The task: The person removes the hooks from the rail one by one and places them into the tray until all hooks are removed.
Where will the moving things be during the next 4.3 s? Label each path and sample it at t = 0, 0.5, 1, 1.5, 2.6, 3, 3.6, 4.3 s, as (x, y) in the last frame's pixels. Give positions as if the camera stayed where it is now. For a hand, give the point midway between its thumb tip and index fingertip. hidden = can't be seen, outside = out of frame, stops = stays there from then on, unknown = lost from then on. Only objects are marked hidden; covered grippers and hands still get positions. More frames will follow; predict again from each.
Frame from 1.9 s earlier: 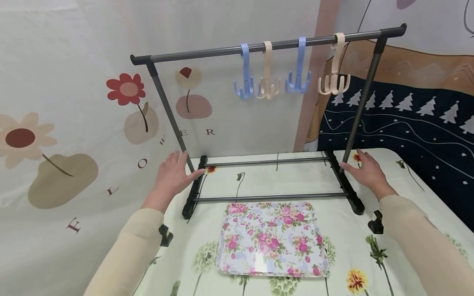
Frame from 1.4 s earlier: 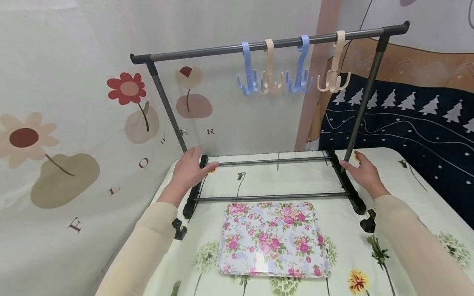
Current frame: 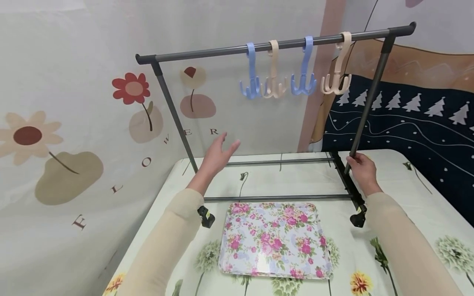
blue plastic multi-prong hook: (253, 74) (253, 74) (253, 74) (253, 74) (253, 74) (252, 66) (251, 69) (240, 61)
left hand: (225, 136) (227, 117) (225, 98) (229, 76) (243, 59) (246, 63) (243, 65) (231, 58)

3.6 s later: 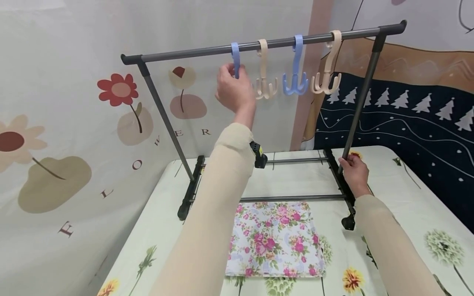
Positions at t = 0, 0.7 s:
blue plastic multi-prong hook: (237, 69) (225, 61)
left hand: (232, 64) (220, 58)

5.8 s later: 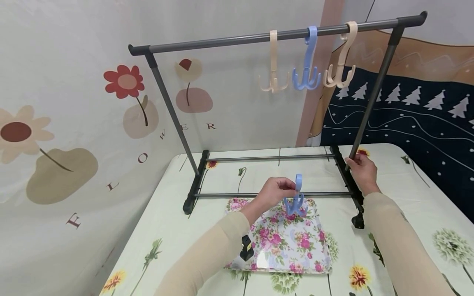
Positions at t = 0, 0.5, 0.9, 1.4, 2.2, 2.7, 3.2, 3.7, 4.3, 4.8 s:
left hand: (292, 192) (291, 196) (290, 198) (284, 195) (275, 172) (261, 136) (257, 113) (251, 89) (255, 64) (264, 54)

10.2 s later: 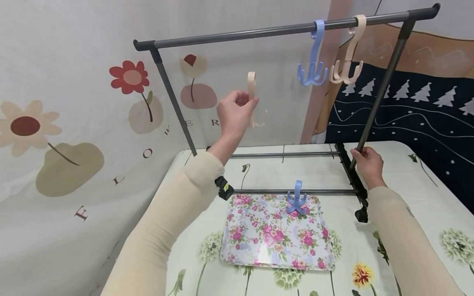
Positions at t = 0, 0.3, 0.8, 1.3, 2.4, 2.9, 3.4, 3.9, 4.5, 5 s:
beige plastic multi-prong hook: (252, 101) (253, 112) (253, 128) (253, 142) (259, 175) (262, 189) (263, 193) (263, 197) stops
left hand: (248, 97) (249, 109) (248, 124) (247, 140) (254, 173) (256, 183) (257, 188) (257, 192) (252, 194) (235, 174)

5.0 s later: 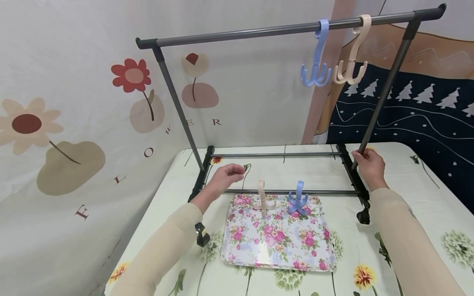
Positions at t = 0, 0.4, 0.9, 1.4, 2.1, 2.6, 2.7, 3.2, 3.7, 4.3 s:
left hand: (237, 174) (218, 154) (189, 146) (182, 136) stops
right hand: (350, 152) (351, 152) (350, 152) (350, 152) (354, 147) (371, 127) (374, 122) (376, 95) (371, 61) (359, 45)

